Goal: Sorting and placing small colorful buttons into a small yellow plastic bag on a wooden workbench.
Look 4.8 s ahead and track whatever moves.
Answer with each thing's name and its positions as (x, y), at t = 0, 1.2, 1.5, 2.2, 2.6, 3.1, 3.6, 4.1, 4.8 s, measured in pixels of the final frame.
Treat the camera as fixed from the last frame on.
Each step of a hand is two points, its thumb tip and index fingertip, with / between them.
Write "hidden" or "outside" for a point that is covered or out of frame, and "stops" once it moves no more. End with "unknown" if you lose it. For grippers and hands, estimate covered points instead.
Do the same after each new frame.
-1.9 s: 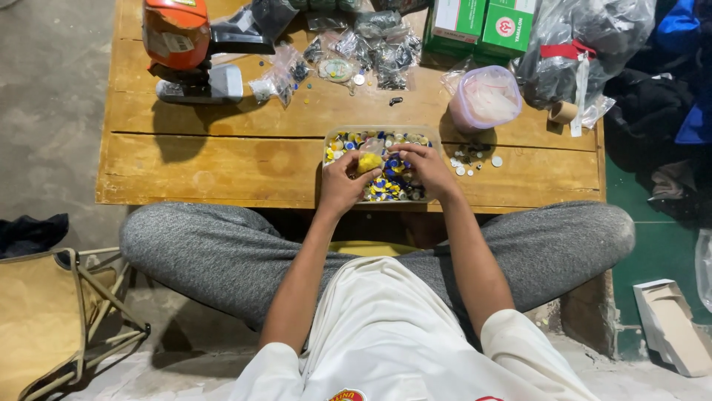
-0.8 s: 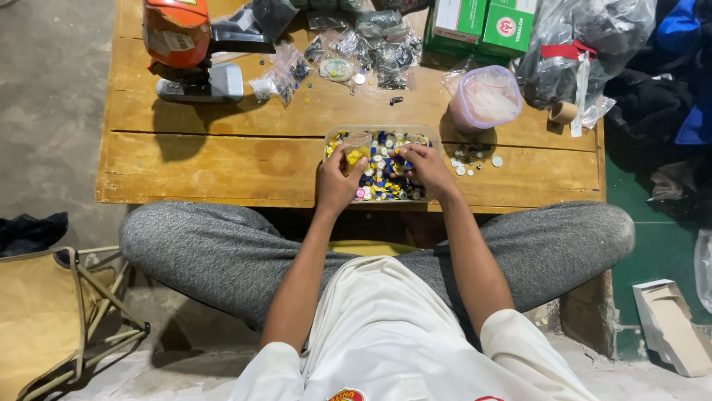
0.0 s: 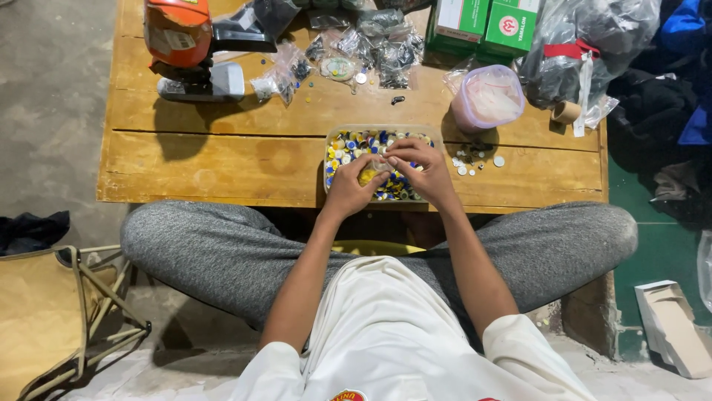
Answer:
small clear plastic bag of yellow buttons: (372, 172) (360, 156) (362, 159) (367, 157) (367, 158) (378, 170) (380, 179) (375, 161) (378, 163)
left hand: (392, 176)/(386, 161) (367, 157)/(363, 159) (379, 167)/(367, 161) (380, 169)/(371, 159) (375, 171)/(373, 144) (375, 182)/(382, 155) (369, 187)/(394, 163) (370, 172)/(374, 143) (377, 179)/(379, 153)
right hand: (389, 158)/(385, 154) (396, 162)/(387, 153) (403, 159)/(391, 147) (394, 158)/(396, 147) (398, 160)/(392, 153) (405, 162)/(394, 156) (396, 182)/(390, 175) (390, 174)/(391, 178) (390, 177)/(387, 172)

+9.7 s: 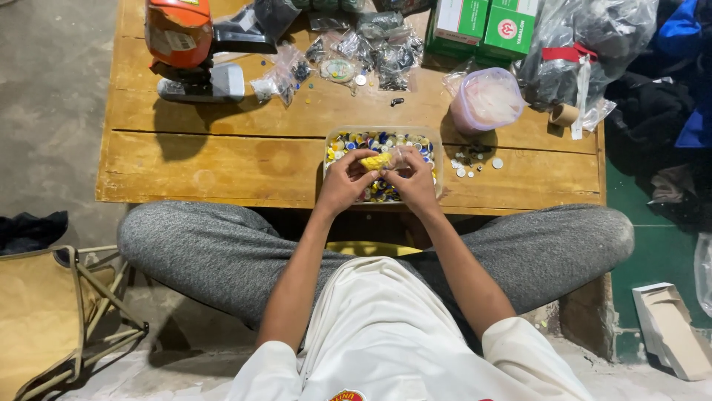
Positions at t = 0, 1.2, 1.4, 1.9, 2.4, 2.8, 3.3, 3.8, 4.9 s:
right hand: (380, 171)/(389, 166) (385, 166)/(392, 168) (386, 165)/(391, 169) (386, 163)/(386, 163) (385, 164)/(397, 155) (385, 163)/(389, 162) (385, 166)/(399, 154) (387, 164)/(391, 164) (404, 163)/(396, 155)

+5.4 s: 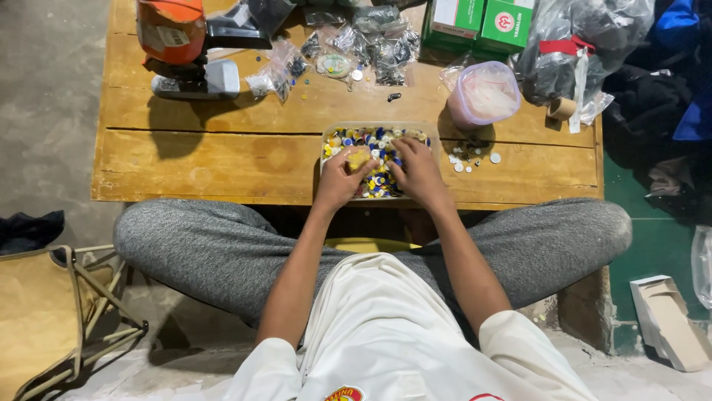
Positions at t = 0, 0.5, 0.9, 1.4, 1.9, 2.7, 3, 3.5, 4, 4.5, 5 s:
left hand: (380, 165)/(372, 155) (363, 150)/(364, 151) (366, 148)/(370, 160) (367, 150)/(369, 155) (361, 142)/(366, 165) (365, 156)/(357, 136) (375, 164)/(359, 138) (371, 160)/(363, 156) (366, 155)/(362, 146) (362, 149)/(358, 150) (365, 149)/(363, 141)
right hand: (390, 164)/(391, 141) (386, 166)/(383, 157) (391, 158)/(387, 149) (389, 157)/(383, 150) (396, 155)/(388, 142) (402, 150)/(395, 137) (399, 150)/(396, 136) (403, 150)/(396, 142) (412, 148)/(405, 135) (411, 153)/(405, 140) (389, 167)/(385, 162)

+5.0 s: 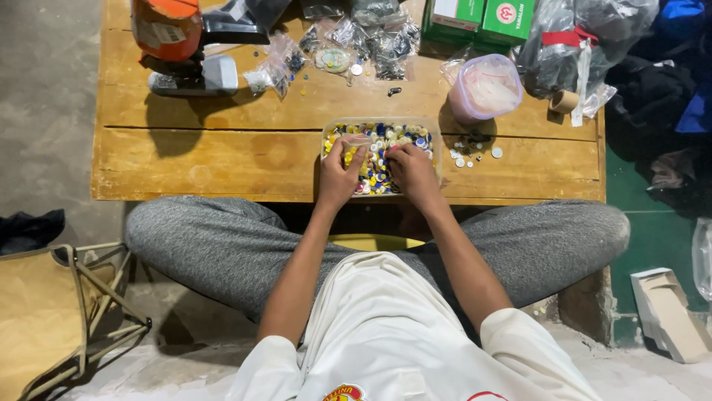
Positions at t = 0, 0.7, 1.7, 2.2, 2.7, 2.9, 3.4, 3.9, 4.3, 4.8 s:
small clear plastic bag of yellow buttons: (354, 151) (354, 152) (357, 154) (358, 154) (365, 158) (366, 159) (371, 165) (366, 149) (369, 148) (363, 145)
left hand: (365, 145)/(362, 137) (366, 145)/(365, 139) (371, 150)/(369, 141) (373, 152)/(369, 142) (378, 155)/(374, 146) (380, 157)/(372, 145) (389, 165)/(384, 155) (380, 162)/(366, 136) (382, 164)/(367, 140) (375, 158)/(363, 141)
right hand: (389, 163)/(385, 157) (389, 157)/(388, 147) (396, 153)/(393, 145) (398, 149)/(399, 140) (399, 149)/(403, 137) (398, 152)/(400, 142) (396, 151)/(392, 144) (386, 176)/(380, 164) (388, 167)/(382, 155) (392, 160)/(387, 152)

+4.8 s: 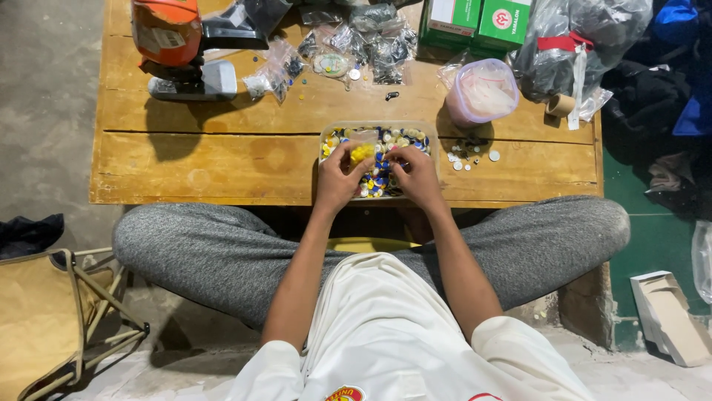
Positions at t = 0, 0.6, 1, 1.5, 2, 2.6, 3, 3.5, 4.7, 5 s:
small clear plastic bag of yellow buttons: (362, 148) (362, 154) (367, 167) (371, 172) (365, 154) (365, 154) (362, 151) (360, 150) (361, 156) (360, 157)
left hand: (373, 161)/(361, 144) (375, 158)/(366, 143) (385, 166)/(378, 154) (388, 174)/(385, 161) (377, 166)/(365, 135) (381, 168)/(367, 151) (376, 164)/(364, 152) (372, 160)/(361, 149) (374, 158)/(365, 148) (374, 162)/(365, 145)
right hand: (391, 163)/(385, 155) (398, 155)/(391, 146) (398, 153)/(398, 145) (391, 161)/(388, 152) (379, 177)/(377, 153) (383, 170)/(377, 162) (390, 159)/(384, 151) (389, 160)/(384, 154) (397, 152)/(392, 146) (396, 154)/(391, 146)

